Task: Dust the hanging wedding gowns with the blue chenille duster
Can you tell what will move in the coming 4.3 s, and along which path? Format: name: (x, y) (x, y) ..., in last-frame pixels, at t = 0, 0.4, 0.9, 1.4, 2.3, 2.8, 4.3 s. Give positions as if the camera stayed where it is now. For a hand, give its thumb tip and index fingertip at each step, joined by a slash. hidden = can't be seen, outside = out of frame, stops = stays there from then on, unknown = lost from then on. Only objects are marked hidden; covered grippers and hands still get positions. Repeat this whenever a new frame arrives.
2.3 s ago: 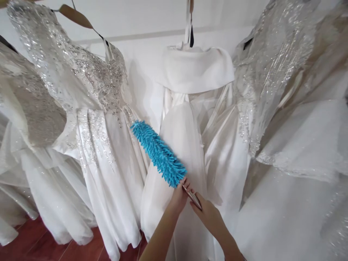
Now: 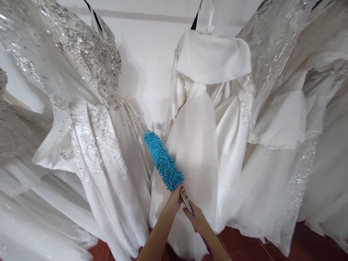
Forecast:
blue chenille duster: (167, 169) (169, 165) (170, 174) (176, 157) (171, 163) (174, 163) (161, 166)
left hand: (186, 182)/(180, 190) (184, 177)/(179, 185) (185, 185)/(180, 193) (191, 171)/(187, 180) (185, 175)/(183, 184) (188, 177)/(186, 185) (170, 179)/(166, 183)
right hand: (185, 207)/(183, 207) (179, 203)/(181, 205) (180, 212)/(184, 214) (184, 199)/(187, 202) (181, 201)/(185, 205) (183, 201)/(187, 205) (158, 197)/(164, 203)

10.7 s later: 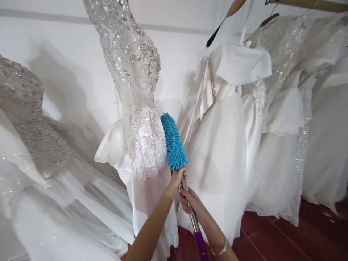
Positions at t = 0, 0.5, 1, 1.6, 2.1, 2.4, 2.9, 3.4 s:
blue chenille duster: (176, 153) (176, 170) (174, 186) (175, 158) (155, 141) (111, 168) (110, 182) (115, 191)
right hand: (178, 187)/(182, 192) (176, 200)/(181, 205) (171, 208)/(178, 215) (168, 204)/(172, 211) (147, 227)/(155, 214) (117, 230)/(122, 221) (114, 236)/(119, 223) (124, 239)/(125, 230)

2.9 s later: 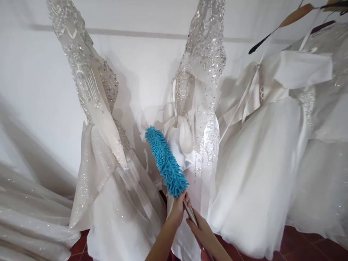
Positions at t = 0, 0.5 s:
blue chenille duster: (170, 170) (172, 179)
right hand: (185, 218)/(181, 208) (189, 222)/(185, 216)

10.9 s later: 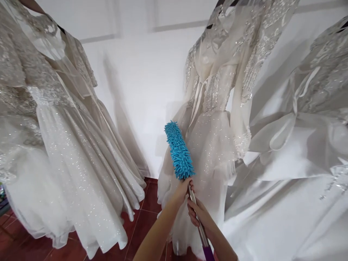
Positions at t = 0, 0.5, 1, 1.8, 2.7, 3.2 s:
blue chenille duster: (182, 161) (180, 169) (175, 164) (173, 163) (171, 155) (170, 165)
left hand: (194, 175)/(191, 181) (190, 180)/(188, 186) (186, 175)/(184, 181) unknown
right hand: (186, 197)/(188, 202) (185, 198)/(186, 202) (182, 194)/(184, 200) (173, 191)/(176, 196) (169, 185)/(172, 191) (168, 192)/(171, 199)

